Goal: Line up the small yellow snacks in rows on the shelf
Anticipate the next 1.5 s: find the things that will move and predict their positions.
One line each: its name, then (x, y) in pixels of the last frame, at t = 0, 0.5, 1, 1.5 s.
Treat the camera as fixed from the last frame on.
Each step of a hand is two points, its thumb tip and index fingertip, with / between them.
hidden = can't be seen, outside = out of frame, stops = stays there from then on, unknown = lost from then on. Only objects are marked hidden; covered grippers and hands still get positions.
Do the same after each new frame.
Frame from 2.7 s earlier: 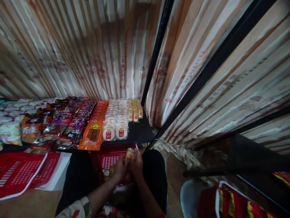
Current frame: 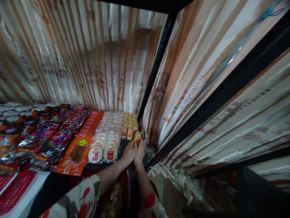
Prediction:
small yellow wrapped snack: (138, 138) (138, 134) (136, 132) (135, 133)
right hand: (138, 145)/(140, 138) (137, 140)/(140, 134) stops

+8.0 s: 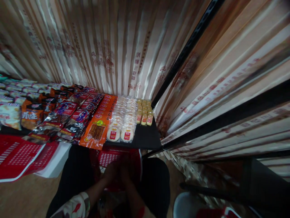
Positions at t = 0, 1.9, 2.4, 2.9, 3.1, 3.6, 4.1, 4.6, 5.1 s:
small yellow wrapped snack: hidden (127, 169) (139, 167) (145, 156) (146, 151) (145, 141) (144, 130) (141, 124) (140, 122)
left hand: (115, 167)/(119, 166) (128, 161)/(125, 157) (135, 160)/(133, 157) (139, 152)/(136, 153) (141, 150)/(137, 152) (139, 148)/(140, 145) (142, 141)/(143, 136) (143, 132)/(141, 128) (141, 130)/(140, 126)
right hand: (116, 167)/(113, 167) (131, 161)/(126, 162) (145, 158)/(140, 157) (144, 157)/(145, 150) (145, 152)/(147, 150) (145, 140)/(145, 137) (145, 131)/(144, 128) (142, 125)/(142, 122) (141, 123)/(142, 120)

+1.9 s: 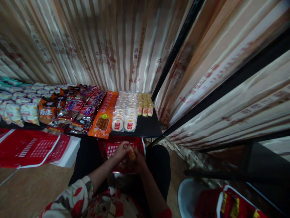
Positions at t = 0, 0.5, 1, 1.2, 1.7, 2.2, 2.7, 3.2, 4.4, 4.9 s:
small yellow wrapped snack: (132, 154) (142, 150) (146, 141) (146, 137) (146, 129) (144, 121) (142, 116) (141, 114) stops
left hand: (132, 147)/(130, 144) (138, 145)/(137, 144) (141, 138)/(139, 140) (143, 136)/(140, 139) (141, 136)/(142, 133) (144, 130)/(144, 126) (145, 122)/(143, 119) (143, 120)/(142, 117) (148, 117)/(148, 112) (143, 121)/(144, 118)
right hand: (135, 147)/(130, 149) (147, 143)/(143, 144) (146, 141)/(147, 137) (147, 138)/(149, 137) (146, 128)/(146, 126) (146, 121)/(145, 118) (143, 116)/(144, 114) (142, 115)/(143, 112) (144, 120)/(142, 114) (145, 122)/(142, 116)

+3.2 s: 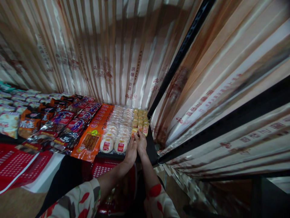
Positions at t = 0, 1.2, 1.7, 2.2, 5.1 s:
left hand: (135, 141)/(135, 136) (140, 139)/(141, 132) (136, 142)/(137, 138) (133, 157)/(136, 155) (101, 176)/(103, 177)
right hand: (135, 134)/(137, 130) (137, 140)/(135, 133) (137, 142)/(135, 135) (135, 156)/(132, 149) (110, 183)/(108, 179)

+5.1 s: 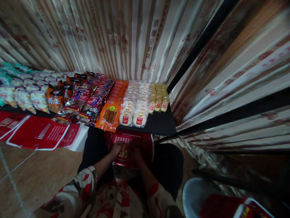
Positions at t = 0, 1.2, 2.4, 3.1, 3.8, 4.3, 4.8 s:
small yellow wrapped snack: hidden (129, 149) (151, 137) (159, 122) (160, 112) (160, 109) (160, 108)
left hand: (122, 144)/(124, 145) (129, 140)/(129, 144) (146, 137)/(147, 136) (152, 128)/(156, 125) (160, 120)/(163, 121) (161, 117)/(164, 116) (160, 117)/(161, 113)
right hand: (131, 150)/(128, 147) (133, 153)/(132, 145) (150, 142)/(152, 136) (158, 126)/(160, 122) (161, 119)/(162, 113) (162, 117)/(162, 111) (162, 116)/(161, 109)

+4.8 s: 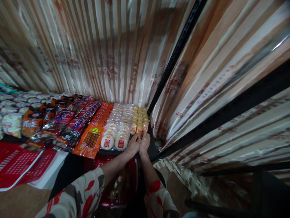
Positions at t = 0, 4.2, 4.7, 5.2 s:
small yellow wrapped snack: hidden (109, 172) (111, 173) (115, 168)
right hand: (142, 137)/(142, 130) (110, 171)/(109, 168) (114, 168)/(113, 172) (120, 164)/(117, 170)

